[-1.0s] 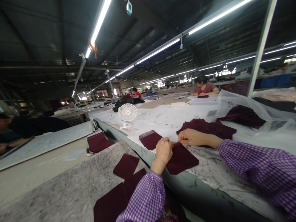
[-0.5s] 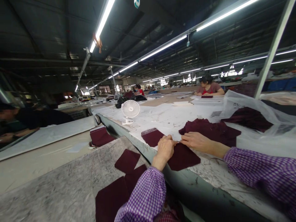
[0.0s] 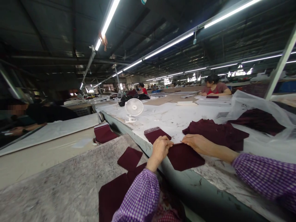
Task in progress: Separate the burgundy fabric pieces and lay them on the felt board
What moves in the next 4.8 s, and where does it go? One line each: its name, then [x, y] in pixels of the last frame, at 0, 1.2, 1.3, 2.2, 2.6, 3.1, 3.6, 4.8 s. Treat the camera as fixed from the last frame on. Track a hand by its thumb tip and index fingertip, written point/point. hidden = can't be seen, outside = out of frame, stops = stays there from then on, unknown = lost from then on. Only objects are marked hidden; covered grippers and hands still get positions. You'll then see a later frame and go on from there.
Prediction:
burgundy fabric piece: [185, 157] [184, 156] [184, 156] [211, 134] hidden hidden hidden hidden
burgundy fabric piece: [156, 134] [156, 134] [156, 134] [156, 134] [161, 136] [129, 137] [174, 143] [182, 157]
left hand: [172, 143]/[176, 145] [163, 143]/[166, 147] [164, 144]/[166, 148] [158, 140]/[160, 140] [161, 137]/[160, 137] [121, 139]/[122, 140] [179, 151]/[179, 151] [177, 143]/[179, 145]
right hand: [186, 142]/[182, 146] [181, 144]/[169, 146] [181, 143]/[168, 146] [208, 119]/[204, 118] [167, 139]/[163, 139] [166, 140]/[164, 137] [173, 125]/[172, 136] [187, 141]/[185, 143]

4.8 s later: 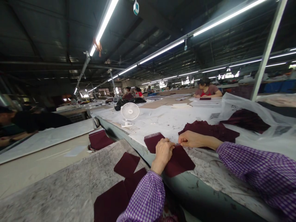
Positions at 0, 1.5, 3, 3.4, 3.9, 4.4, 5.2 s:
burgundy fabric piece: [179, 161] [176, 159] [175, 159] [175, 158] [202, 138] hidden hidden
left hand: [174, 146]/[176, 148] [163, 147]/[167, 148] [156, 148]/[158, 151] [161, 157]/[158, 147] [157, 153]/[159, 149] [151, 143]/[153, 145] [150, 142]/[152, 145]
right hand: [183, 144]/[182, 146] [181, 147]/[176, 151] [173, 145]/[160, 150] [171, 149]/[163, 142] [196, 125]/[193, 124] [165, 139]/[162, 142] [162, 142]/[158, 141]

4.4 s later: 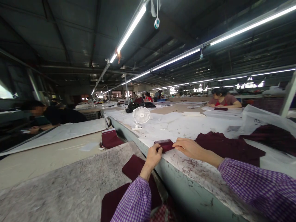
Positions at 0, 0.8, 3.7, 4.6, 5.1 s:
burgundy fabric piece: [165, 146] [166, 146] [170, 162] [184, 170] [189, 169]
left hand: [161, 148]/[163, 150] [160, 148]/[162, 151] [188, 169]/[191, 164] [171, 154]/[175, 152] [172, 150]/[175, 150]
right hand: [176, 147]/[173, 149] [173, 149]/[168, 147] [181, 160]/[173, 151] [187, 155]/[178, 148] [193, 158]/[181, 150]

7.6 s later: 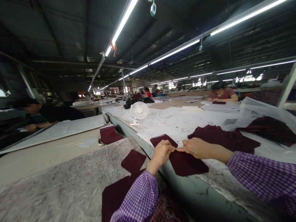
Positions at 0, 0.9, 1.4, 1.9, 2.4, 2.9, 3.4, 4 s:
burgundy fabric piece: [187, 163] [187, 163] [193, 159] [218, 142] hidden hidden hidden hidden
burgundy fabric piece: [163, 140] [163, 140] [163, 140] [164, 141] [187, 163] [184, 166] [183, 162] [183, 160]
left hand: [173, 148]/[176, 151] [163, 146]/[165, 146] [170, 152]/[169, 147] [167, 147]/[169, 149] [188, 173]/[190, 176] [179, 150]/[176, 143] [175, 147]/[178, 147] [175, 147]/[179, 145]
right hand: [187, 149]/[180, 151] [183, 148]/[168, 152] [191, 146]/[183, 144] [207, 127]/[208, 128] [187, 153]/[180, 148] [185, 152]/[184, 150] [187, 149]/[183, 148] [188, 143]/[185, 146]

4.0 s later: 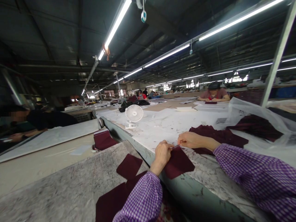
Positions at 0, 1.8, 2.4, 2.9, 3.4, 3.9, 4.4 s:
burgundy fabric piece: [178, 162] [172, 162] [172, 162] [171, 163] stops
left hand: [171, 149]/[175, 147] [161, 149]/[165, 149] [161, 150]/[165, 149] [160, 151]/[162, 150] [155, 151]/[157, 151] [149, 147]/[151, 148] [153, 154]/[153, 153]
right hand: [183, 144]/[180, 147] [181, 146]/[175, 149] [178, 150]/[173, 153] [174, 150]/[164, 150] stops

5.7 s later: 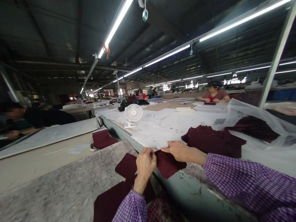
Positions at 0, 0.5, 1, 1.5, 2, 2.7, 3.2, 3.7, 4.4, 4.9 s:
burgundy fabric piece: [170, 163] [167, 163] [175, 156] [174, 157] [174, 153] [174, 154] [171, 153] [169, 154] stops
left hand: [152, 154]/[154, 156] [145, 150]/[146, 153] [159, 148]/[155, 152] [159, 148]/[161, 148] [155, 147]/[159, 145] [158, 149]/[159, 146] [154, 149]/[157, 148] [155, 150]/[155, 147] [154, 147]/[152, 146] [153, 149]/[154, 148]
right hand: [173, 152]/[161, 151] [173, 150]/[162, 150] [177, 147]/[163, 149] [178, 145]/[163, 148] [170, 147]/[163, 145] [171, 153]/[163, 143] [171, 147]/[166, 140] [165, 148]/[159, 147] stops

